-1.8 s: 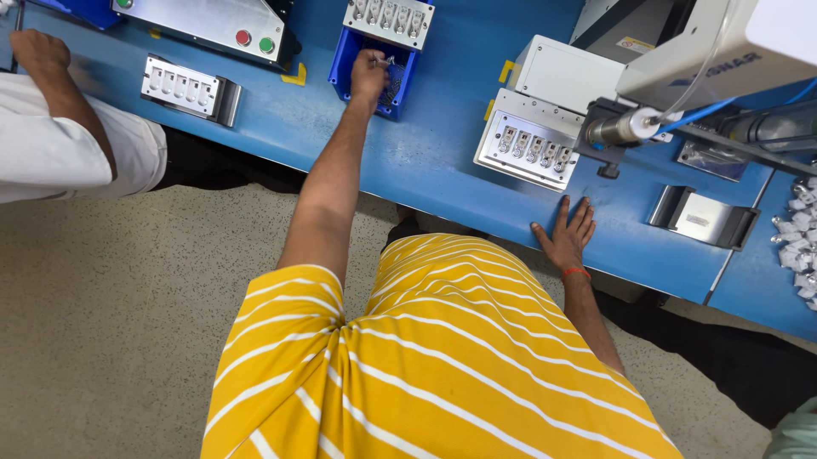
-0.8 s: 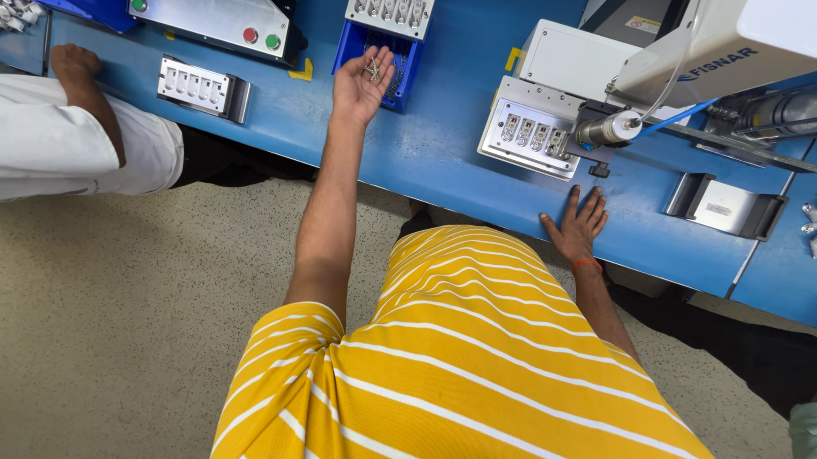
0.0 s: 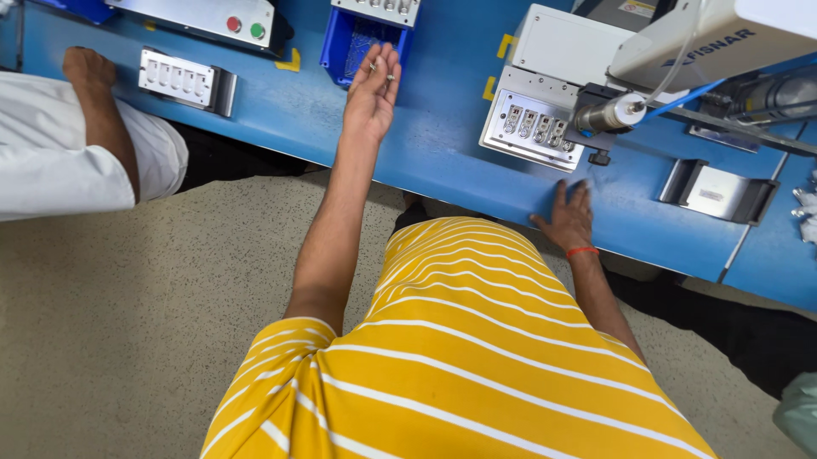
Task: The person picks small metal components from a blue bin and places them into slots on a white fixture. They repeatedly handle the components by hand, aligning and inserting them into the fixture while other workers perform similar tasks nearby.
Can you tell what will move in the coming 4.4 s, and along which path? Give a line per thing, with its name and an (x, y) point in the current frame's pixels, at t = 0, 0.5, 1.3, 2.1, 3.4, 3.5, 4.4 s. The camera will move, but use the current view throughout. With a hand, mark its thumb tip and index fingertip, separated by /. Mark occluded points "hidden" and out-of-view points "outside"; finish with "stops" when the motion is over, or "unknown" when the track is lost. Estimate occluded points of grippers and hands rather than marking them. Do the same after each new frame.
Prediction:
bunch of small metal pins: (380, 71) (473, 155) (474, 164) (466, 165) (449, 169) (449, 167) (425, 190)
left hand: (381, 62)/(380, 48) (478, 145)/(479, 135) (464, 146)/(481, 134) (453, 143)/(479, 139) (469, 161)/(476, 153) (462, 155)/(477, 154) (429, 185)/(436, 175)
right hand: (530, 218)/(565, 181) (480, 177)/(496, 173) (493, 168)/(504, 166) (507, 161)/(517, 159) (489, 162)/(499, 158) (491, 162)/(501, 158) (420, 108)/(424, 92)

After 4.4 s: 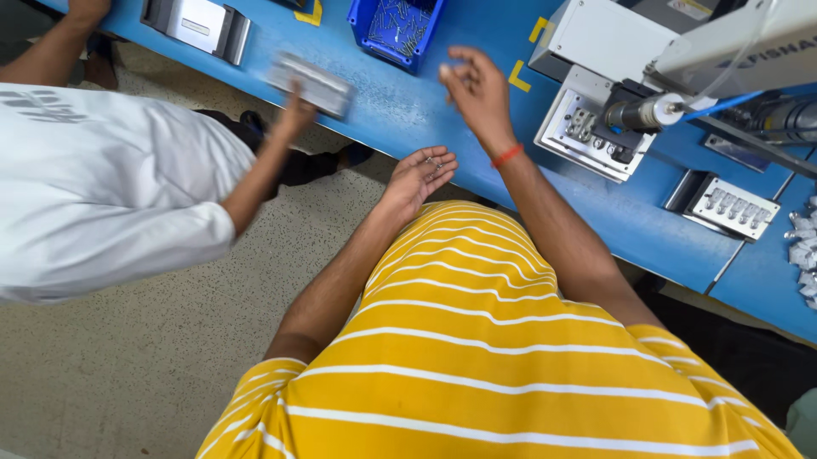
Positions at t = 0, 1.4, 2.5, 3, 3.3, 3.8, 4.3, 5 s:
white five-slot fixture plate: hidden (607, 206) (662, 222) (690, 226) stops
bunch of small metal pins: (433, 166) hidden hidden (424, 123) (476, 149) (481, 152) (483, 153) (461, 140)
left hand: (437, 161)/(445, 151) (380, 82)/(370, 71) outside (433, 123)/(438, 118) (483, 159)/(488, 141) (491, 165)/(505, 136) (493, 166)/(509, 130) (473, 146)/(480, 135)
right hand: (440, 76)/(444, 58) (606, 225)/(610, 208) (658, 225)/(665, 219) (533, 185)/(534, 178) (506, 166)/(509, 152) (499, 166)/(504, 158) (502, 168)/(506, 159) (565, 128)/(571, 123)

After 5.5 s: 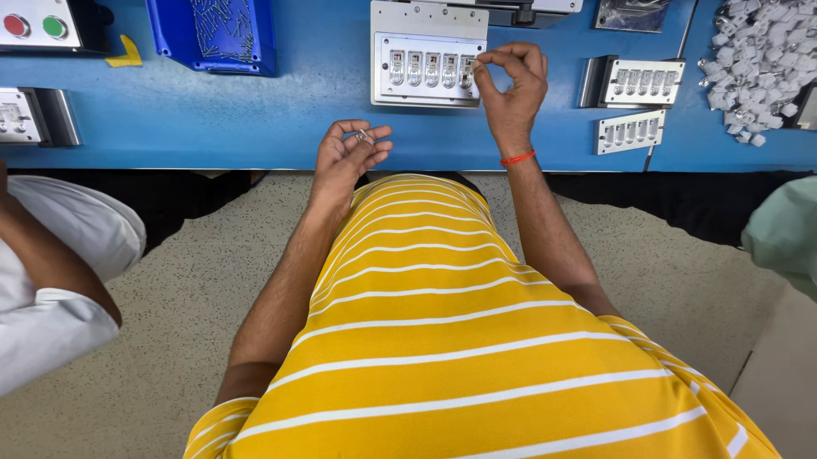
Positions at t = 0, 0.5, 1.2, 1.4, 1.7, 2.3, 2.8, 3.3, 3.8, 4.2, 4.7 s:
bunch of small metal pins: (364, 135) (375, 131) (387, 133) (385, 131) (374, 117) (361, 124) (384, 125) (370, 118) (359, 135) stops
left hand: (367, 136)/(367, 125) (383, 132)/(390, 124) (401, 135)/(406, 128) (400, 133)/(402, 128) (386, 114)/(392, 108) (371, 119)/(378, 114) (403, 121)/(410, 126) (393, 105)/(406, 105) (376, 127)/(387, 125) (365, 132)/(374, 121) (366, 133)/(373, 118)
right hand: (475, 66)/(480, 62) (451, 84)/(458, 68) (407, 139)/(403, 123) (408, 138)/(408, 125) (424, 114)/(428, 108) (442, 61)/(447, 56) (402, 129)/(399, 111) (419, 58)/(424, 51) (412, 55)/(424, 52) (419, 50)/(427, 46) (437, 49)/(440, 44)

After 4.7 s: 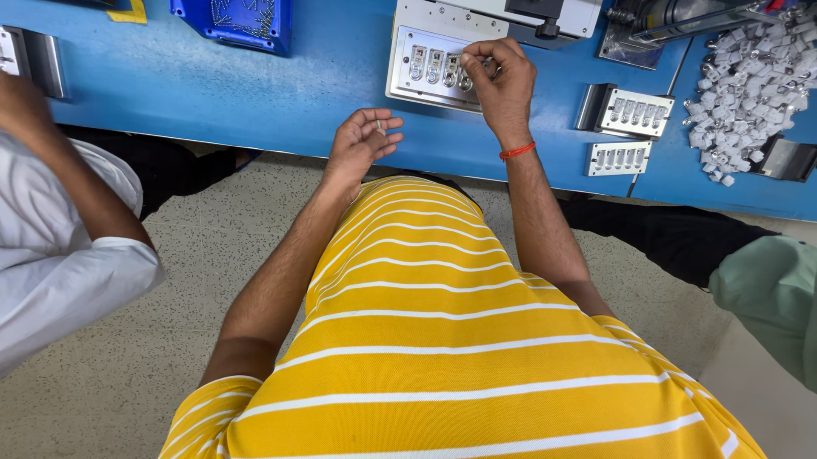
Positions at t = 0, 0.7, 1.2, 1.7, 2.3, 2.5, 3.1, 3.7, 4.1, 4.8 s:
bunch of small metal pins: (380, 129) (383, 128) (384, 129) (393, 129) (412, 124) (415, 125) (384, 107) (389, 112) (395, 109) hidden
left hand: (383, 130)/(390, 116) (387, 131)/(394, 120) (385, 129)/(391, 120) (396, 134)/(396, 126) (409, 131)/(409, 114) (415, 131)/(413, 115) (384, 107)/(388, 99) (389, 114)/(392, 105) (391, 113)/(392, 105) (382, 102)/(393, 93)
right hand: (464, 58)/(467, 54) (443, 57)/(454, 56) (469, 53)/(474, 51) (457, 66)/(462, 59) (424, 131)/(423, 114) (421, 132)/(423, 118) (452, 67)/(457, 58) (444, 66)/(447, 58) (416, 104)/(417, 85) (427, 69)/(432, 62)

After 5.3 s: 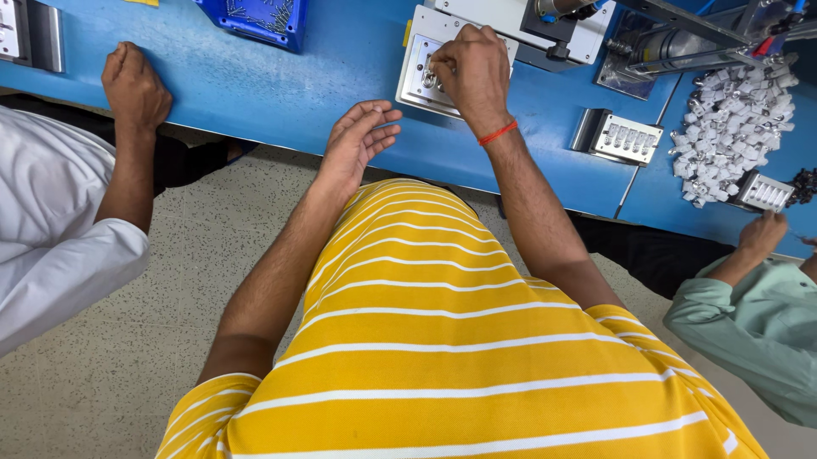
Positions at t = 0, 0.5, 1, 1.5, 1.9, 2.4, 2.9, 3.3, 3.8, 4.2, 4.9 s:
white five-slot fixture plate: (454, 77) (465, 84) (365, 73) outside outside outside outside stops
left hand: (378, 111)/(390, 107) (394, 123)/(397, 113) (369, 91)/(375, 77) outside outside outside outside outside outside outside outside
right hand: (433, 70)/(440, 55) (456, 111)/(466, 50) (376, 110)/(383, 37) (406, 138)/(447, 48) (440, 153)/(476, 86) (441, 157)/(464, 101) (461, 165)/(483, 117) (459, 165)/(475, 121) (453, 171)/(463, 131) (478, 167)/(493, 128) (592, 158)/(619, 99)

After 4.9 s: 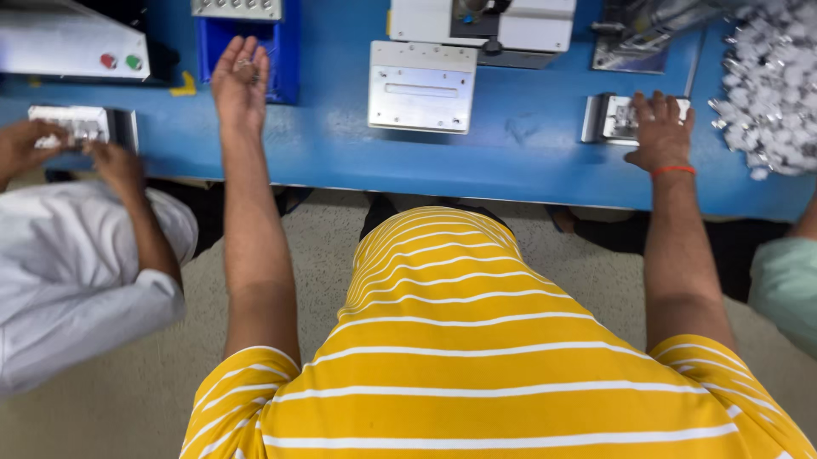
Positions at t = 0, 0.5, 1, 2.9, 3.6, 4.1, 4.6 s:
white five-slot fixture plate: (647, 119) (640, 112) (439, 92) (441, 101) stops
bunch of small metal pins: (245, 70) (281, 137) hidden hidden hidden hidden hidden
left hand: (248, 63)/(238, 40) (286, 127)/(278, 112) (246, 44)/(243, 31) (349, 230)/(351, 235) (351, 236)/(350, 240) (354, 230)/(351, 233) (357, 229)/(354, 233)
right hand: (625, 161)/(638, 95) (629, 138)/(640, 94) (449, 130)/(446, 68) outside (487, 152)/(517, 121) (500, 153)/(529, 117) (509, 157)/(537, 119)

